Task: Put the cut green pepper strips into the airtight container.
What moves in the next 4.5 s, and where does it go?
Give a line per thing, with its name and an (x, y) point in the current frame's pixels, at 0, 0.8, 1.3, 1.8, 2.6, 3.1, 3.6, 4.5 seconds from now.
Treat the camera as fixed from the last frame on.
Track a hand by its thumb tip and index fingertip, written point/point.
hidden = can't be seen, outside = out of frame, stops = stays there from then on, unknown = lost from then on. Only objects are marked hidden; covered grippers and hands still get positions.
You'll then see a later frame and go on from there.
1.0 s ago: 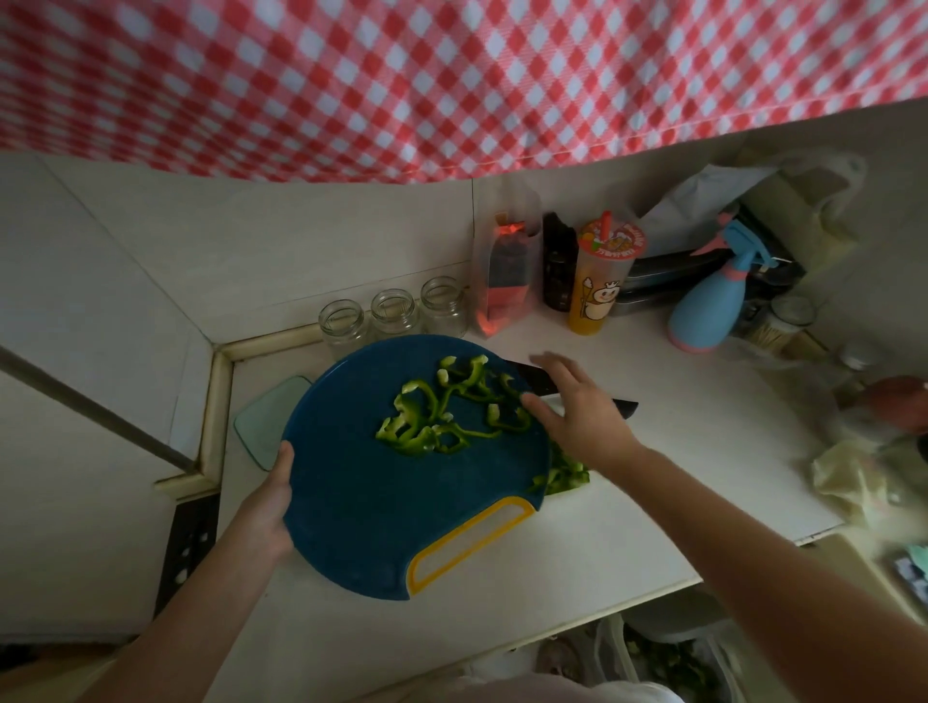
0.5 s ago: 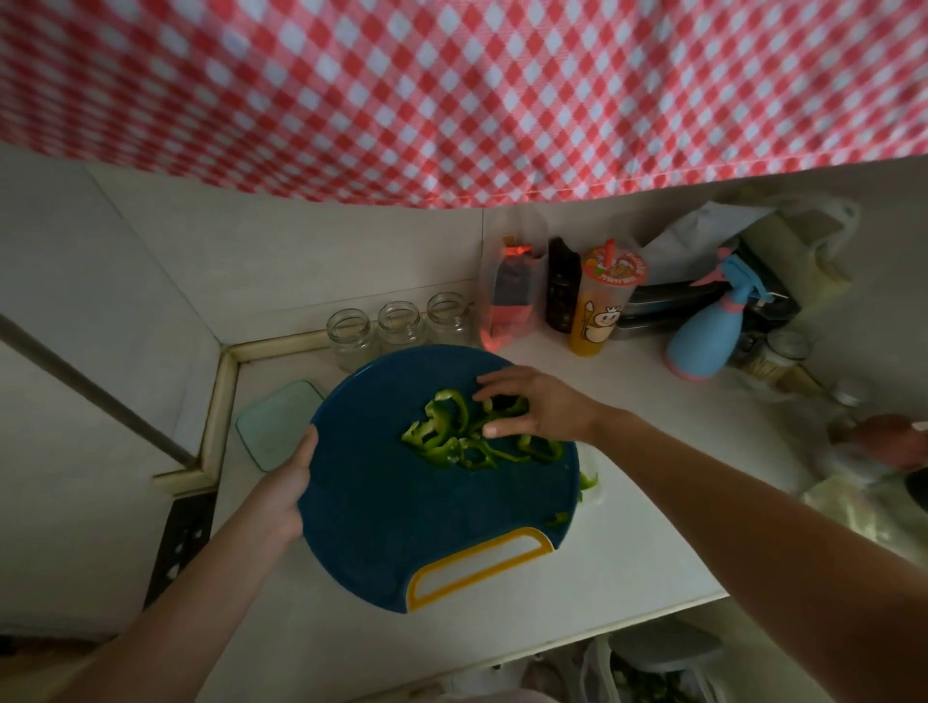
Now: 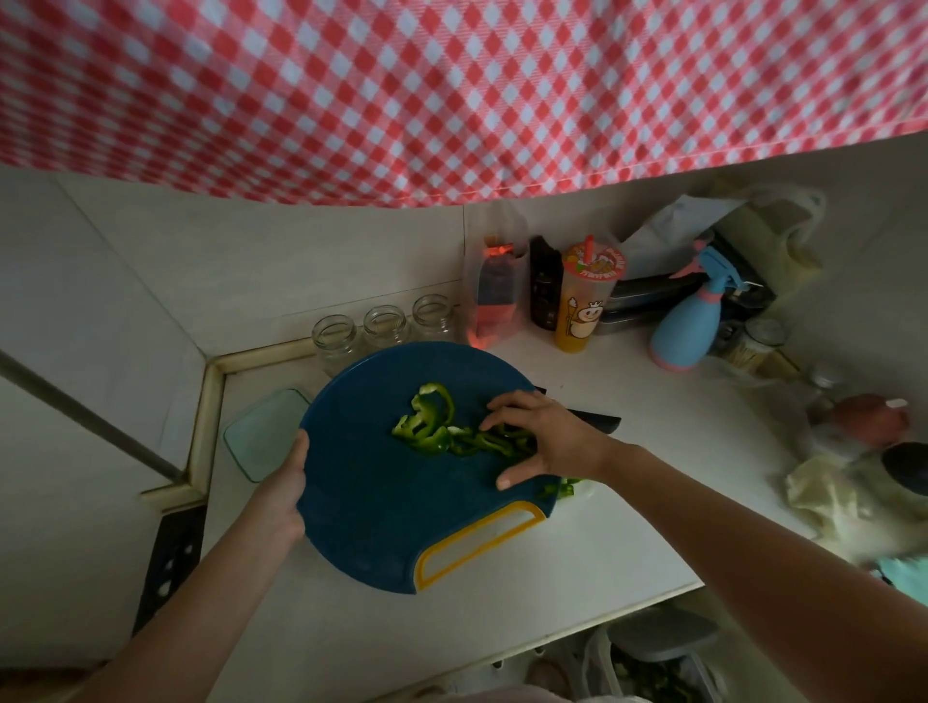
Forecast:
round blue cutting board: (423, 464) (412, 450) (370, 444) (426, 442) (405, 439) (366, 436) (320, 516) (392, 548)
green pepper strips: (461, 431) (449, 422) (388, 408) (428, 393) (534, 451) (535, 467) stops
left hand: (314, 426)/(348, 439) (305, 419)/(347, 430) (262, 418)/(306, 431) (314, 395)/(354, 413) (303, 402)/(339, 417) (245, 401)/(284, 417) (196, 466)/(237, 488) (293, 523)/(271, 519)
right hand: (494, 481)/(480, 428) (472, 445)/(477, 423) (532, 454)/(532, 446) (402, 402)/(422, 343) (503, 450)/(500, 440) (540, 447)/(540, 441) (545, 448)/(566, 415) (490, 399)/(506, 388)

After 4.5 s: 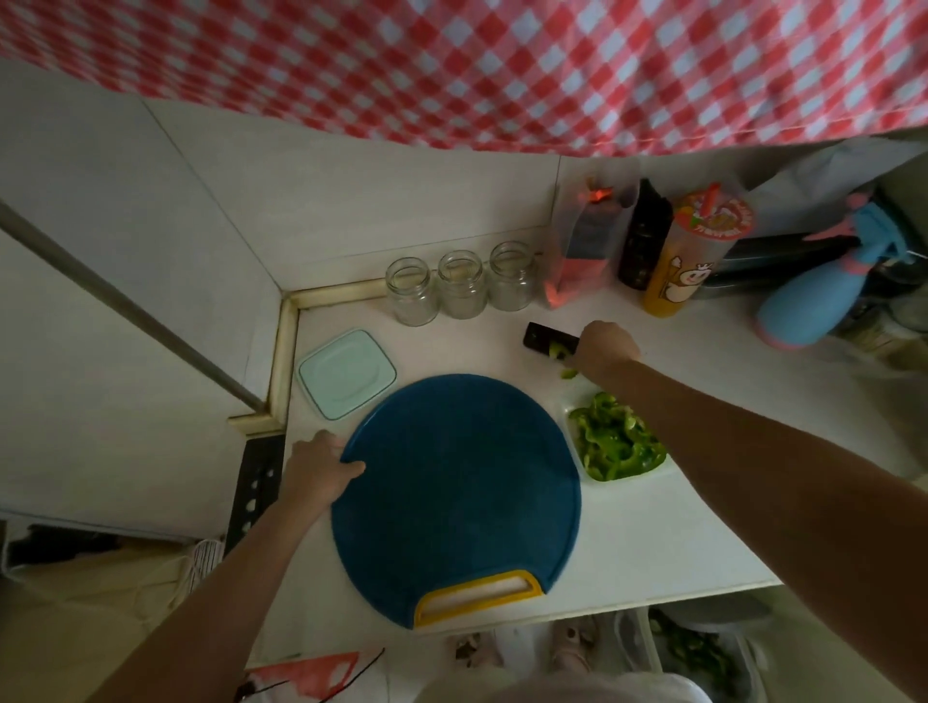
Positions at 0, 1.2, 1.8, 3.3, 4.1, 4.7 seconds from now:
clear square plastic container: (615, 436) (615, 436) (615, 436) (615, 436) (572, 404) (440, 364)
mint green container lid: (347, 373) (367, 331) (650, 418) (652, 408) (615, 398) (439, 358)
left hand: (365, 464)/(345, 456) (363, 357)/(356, 365) (553, 450)/(557, 455) (603, 483)/(605, 373) (561, 406)/(565, 410) (440, 368)/(447, 376)
right hand: (568, 362)/(586, 352) (632, 385)/(644, 362) (650, 357)/(640, 366) (665, 377)/(649, 394) (635, 342)/(605, 381) (496, 333)/(503, 356)

